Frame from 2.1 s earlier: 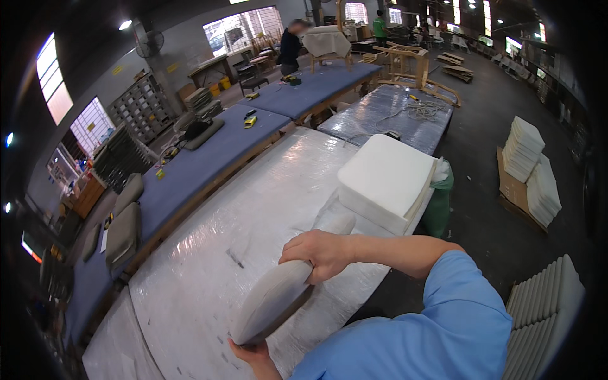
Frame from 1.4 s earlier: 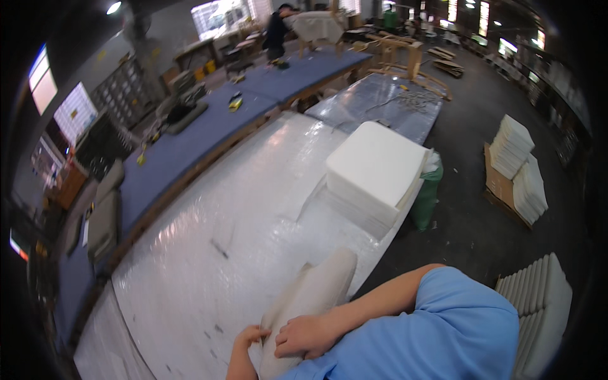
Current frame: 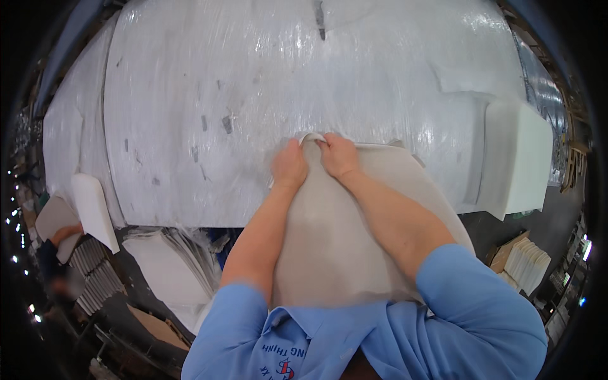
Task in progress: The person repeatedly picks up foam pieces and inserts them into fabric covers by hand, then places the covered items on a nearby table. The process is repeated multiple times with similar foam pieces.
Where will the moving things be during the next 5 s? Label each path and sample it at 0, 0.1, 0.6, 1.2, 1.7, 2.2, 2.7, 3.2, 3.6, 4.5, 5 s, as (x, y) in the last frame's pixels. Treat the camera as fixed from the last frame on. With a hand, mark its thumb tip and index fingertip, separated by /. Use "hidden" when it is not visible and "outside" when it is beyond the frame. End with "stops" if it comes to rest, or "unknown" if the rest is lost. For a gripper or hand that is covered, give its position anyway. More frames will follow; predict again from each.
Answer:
foam cushion in beige fabric cover: (347, 233) (350, 228) (356, 222) (354, 221) (350, 217) (350, 220) (358, 219) (358, 225) (351, 217) (372, 209) (362, 198)
left hand: (301, 144)/(295, 149) (299, 142)/(294, 146) (296, 156)/(289, 161) (285, 144)/(281, 158) (279, 159)/(273, 164) (274, 156)/(265, 161) (288, 224)/(264, 204) (283, 189)/(263, 177) (276, 176)/(261, 162) (195, 224)/(225, 193) (189, 212)/(225, 177)
right hand: (316, 141)/(322, 144) (314, 141)/(322, 142) (384, 128)/(387, 128) (378, 117)/(379, 122) (388, 121)/(391, 122) (384, 119)/(387, 125) (438, 191)/(437, 173) (396, 162)/(407, 175) (395, 134)/(399, 148) (496, 162)/(463, 157) (494, 145)/(460, 142)

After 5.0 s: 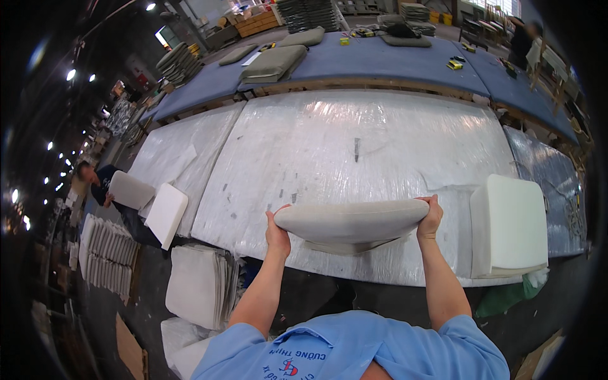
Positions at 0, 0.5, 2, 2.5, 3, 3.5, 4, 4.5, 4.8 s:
foam cushion in beige fabric cover: (351, 225) (363, 230) (393, 210) (384, 209) (380, 204) (387, 200) (383, 201) stops
left hand: (264, 210)/(289, 204) (367, 249)/(369, 214) (389, 262)/(391, 229) (390, 218)/(389, 179) (398, 164)/(392, 134) (391, 136)/(398, 130) (397, 136)/(402, 136) (397, 138)/(401, 138) (386, 133)/(392, 140)
right hand: (437, 194)/(416, 199) (430, 217)/(412, 218) (402, 224)/(400, 209) (403, 178)/(405, 166) (406, 137)/(404, 132) (410, 132)/(408, 133) (402, 135)/(402, 134) (410, 139)/(406, 137) (415, 134)/(411, 138)

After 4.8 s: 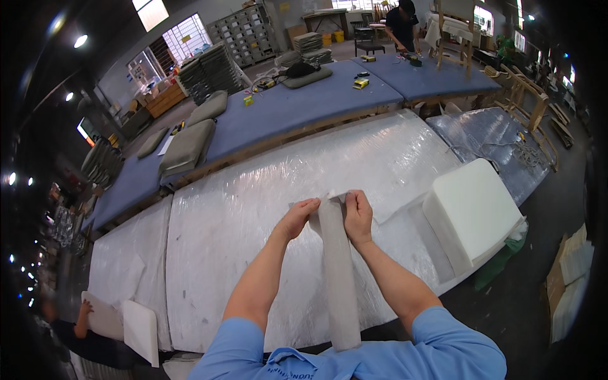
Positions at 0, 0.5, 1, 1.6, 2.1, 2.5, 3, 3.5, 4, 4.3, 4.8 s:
foam cushion in beige fabric cover: (338, 269) (346, 268) (344, 273) (343, 275) (339, 274) (338, 275) (334, 268) (330, 270) (328, 277) stops
left hand: (319, 200)/(327, 201) (326, 206)/(327, 199) (331, 187)/(341, 198) (327, 190)/(337, 200) (334, 196)/(334, 204) (327, 191)/(330, 200) (318, 262)/(313, 239) (329, 292)/(317, 260) (335, 315)/(320, 277) (340, 324)/(327, 287) (311, 297)/(306, 269)
right hand: (350, 192)/(346, 196) (347, 173)/(346, 186) (346, 167)/(347, 186) (329, 172)/(335, 185) (317, 175)/(324, 189) (362, 222)/(350, 216) (346, 267)/(343, 241) (346, 282)/(346, 256) unknown

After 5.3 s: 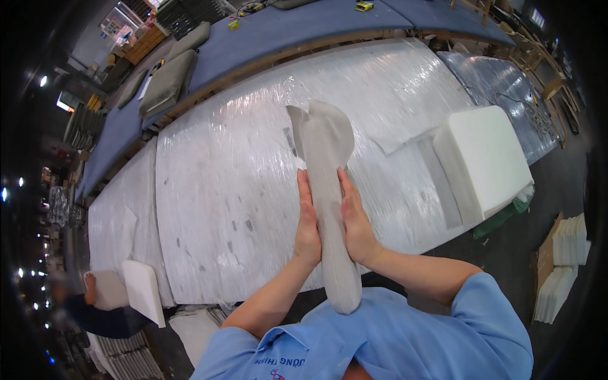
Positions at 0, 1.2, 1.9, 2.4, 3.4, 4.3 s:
left hand: (309, 202)/(304, 174) (295, 128)/(300, 114) (311, 113)/(309, 101) (313, 118)/(315, 106) (319, 98)/(326, 110) (303, 117)/(308, 113)
right hand: (345, 201)/(343, 173) (328, 118)/(327, 104) (335, 128)/(336, 116) (346, 111)/(336, 107) (337, 147)/(338, 145) (340, 109)/(338, 109)

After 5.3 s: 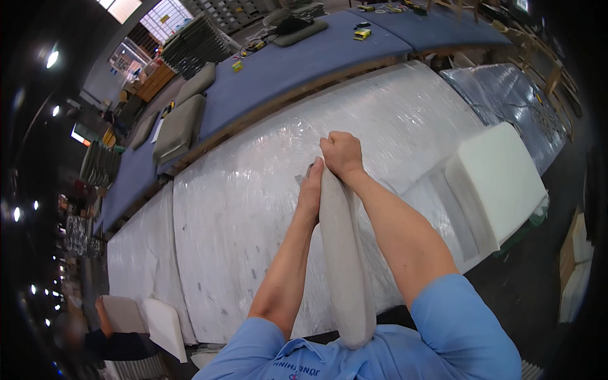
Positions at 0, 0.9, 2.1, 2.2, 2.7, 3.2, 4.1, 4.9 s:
foam cushion in beige fabric cover: (343, 249) (345, 262) (364, 253) (366, 254) (368, 255) (349, 262) (340, 270) (335, 282)
left hand: (318, 157)/(331, 165) (343, 164)/(346, 167) (359, 156)/(364, 163) (361, 156)/(365, 164) (350, 151)/(356, 156) (335, 246)/(326, 215) (343, 306)/(326, 263) (331, 326)/(316, 288)
right hand: (323, 140)/(330, 150) (349, 325)/(346, 311) (361, 296)/(387, 239) (362, 272)/(386, 223) (346, 182)/(364, 160) (352, 238)/(346, 198) (351, 286)/(351, 246) (352, 310)/(352, 271)

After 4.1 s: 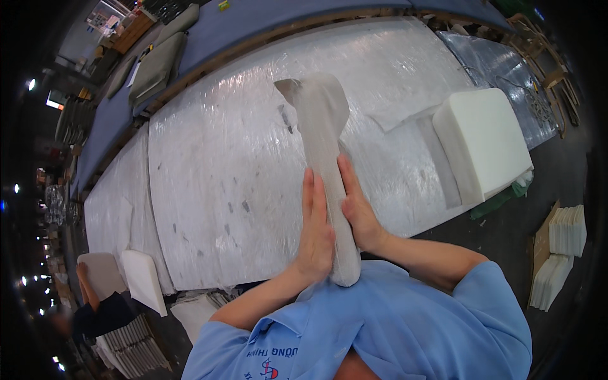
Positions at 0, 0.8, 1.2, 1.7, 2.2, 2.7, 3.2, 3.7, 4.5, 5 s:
foam cushion in beige fabric cover: (331, 185) (324, 198) (321, 181) (326, 166) (327, 154) (324, 152) (331, 157) (324, 161) (333, 151) (336, 161)
left hand: (335, 224)/(315, 176) (321, 250)/(303, 205) (301, 196)/(296, 168) (306, 136)/(292, 115) (313, 56)/(298, 45) (295, 51)/(286, 47) (302, 69)/(291, 65) (297, 88)/(288, 80) (318, 79)/(304, 51) (313, 85)/(321, 64)
right hand: (342, 204)/(342, 162) (343, 234)/(342, 190) (332, 177)/(329, 141) (323, 124)/(318, 96) (317, 59)/(304, 54) (310, 49)/(301, 47) (329, 68)/(322, 55) (330, 86)/(325, 78) (327, 73)/(321, 78) (335, 114)/(335, 112)

